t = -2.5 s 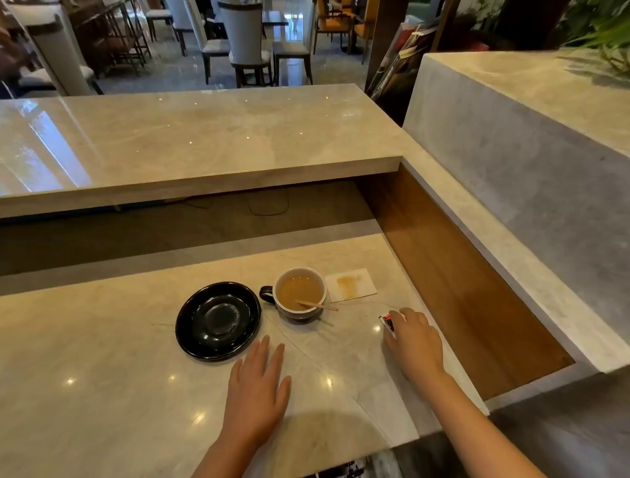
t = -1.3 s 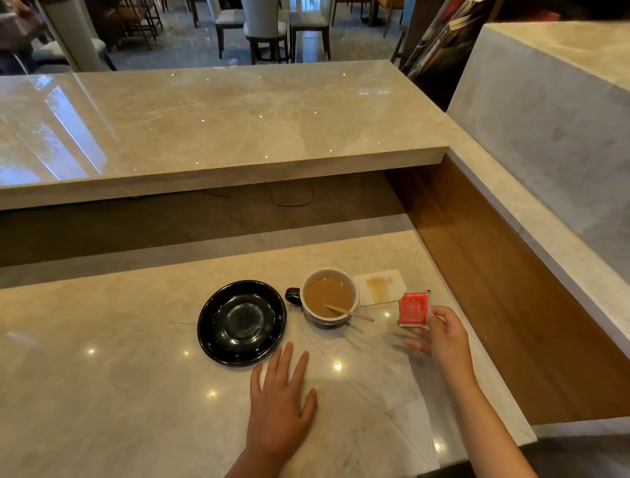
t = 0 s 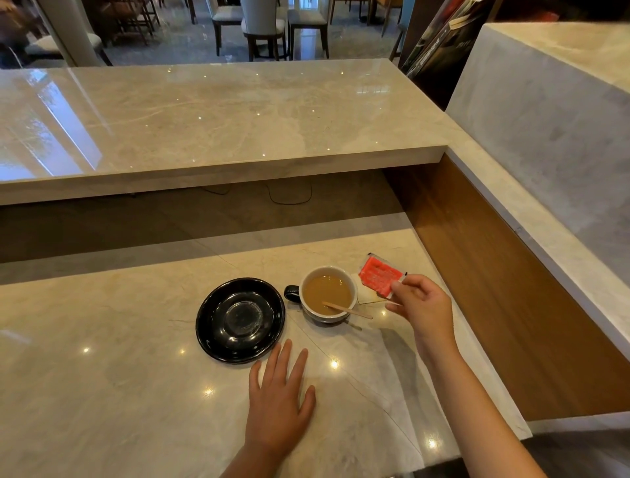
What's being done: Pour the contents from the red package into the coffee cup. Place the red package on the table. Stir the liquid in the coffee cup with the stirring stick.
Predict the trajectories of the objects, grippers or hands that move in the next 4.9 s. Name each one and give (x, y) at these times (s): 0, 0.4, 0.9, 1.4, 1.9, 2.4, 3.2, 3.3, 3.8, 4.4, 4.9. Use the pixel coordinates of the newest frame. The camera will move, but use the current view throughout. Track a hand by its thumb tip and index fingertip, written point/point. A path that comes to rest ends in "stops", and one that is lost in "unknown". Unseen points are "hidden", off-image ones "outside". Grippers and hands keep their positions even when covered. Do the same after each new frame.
red sachet packet: (381, 276) (342, 268) (339, 264) (382, 268) (442, 303) (444, 329) (412, 322) (409, 319) (434, 329) stops
wooden stirring stick: (346, 310) (346, 310) (346, 310) (346, 310) (346, 310) (346, 310) (346, 310) (346, 310) (346, 310) (346, 310) (331, 290)
right hand: (390, 282)/(394, 280) (355, 268)/(358, 262) (354, 264)/(358, 261) (381, 284)/(379, 280) (437, 317)/(441, 318) (436, 341)/(438, 338) (411, 328)/(411, 317) (411, 330)/(409, 320) (423, 351)/(424, 337) (365, 332)/(364, 304) (339, 287)/(335, 281)

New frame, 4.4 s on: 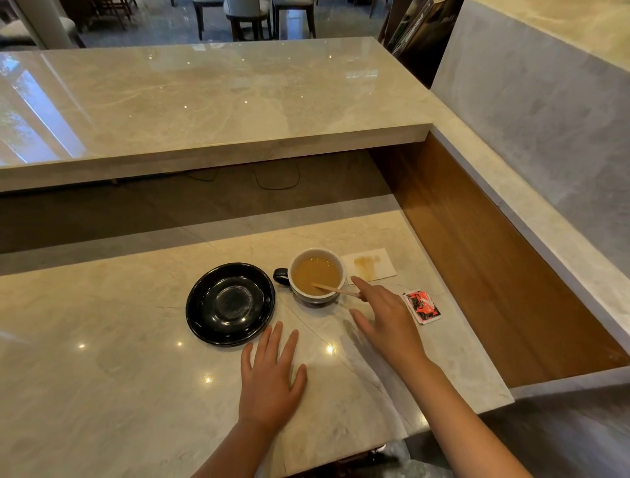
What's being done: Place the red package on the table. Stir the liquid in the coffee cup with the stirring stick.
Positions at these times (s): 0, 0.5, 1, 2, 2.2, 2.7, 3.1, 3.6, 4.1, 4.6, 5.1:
wooden stirring stick: (337, 290) (320, 271) (342, 263) (350, 273) (335, 277) (341, 267) (336, 281) (342, 266) (326, 277) (343, 265) (354, 281)
right hand: (353, 311)/(352, 283) (327, 268)/(323, 262) (352, 259)/(349, 259) (357, 267)/(353, 268) (352, 270)/(344, 271) (354, 267)/(349, 264) (353, 275)/(346, 276) (355, 268)/(351, 266) (343, 276)/(334, 273) (357, 269)/(353, 266) (370, 276)/(361, 278)

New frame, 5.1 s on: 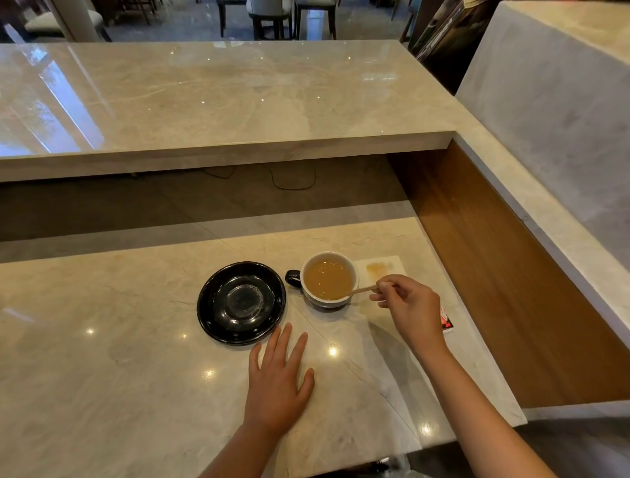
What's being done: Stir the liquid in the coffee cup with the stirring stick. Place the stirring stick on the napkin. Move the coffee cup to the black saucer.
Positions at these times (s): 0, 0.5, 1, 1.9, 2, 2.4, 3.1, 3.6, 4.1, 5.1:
wooden stirring stick: (368, 289) (397, 283) (395, 267) (382, 291) stops
black coffee cup with white interior: (329, 280) (329, 280) (329, 280) (329, 280) (329, 280) (329, 280) (327, 281) (314, 277) (240, 284) (234, 291)
right hand: (384, 283)/(374, 285) (431, 277)/(422, 275) (403, 281)/(399, 270) (393, 331)/(391, 316) (390, 331)/(390, 319) (380, 312)/(380, 299) (323, 310)/(307, 253) (303, 308)/(294, 252) (233, 316)/(220, 259) (233, 320)/(214, 266)

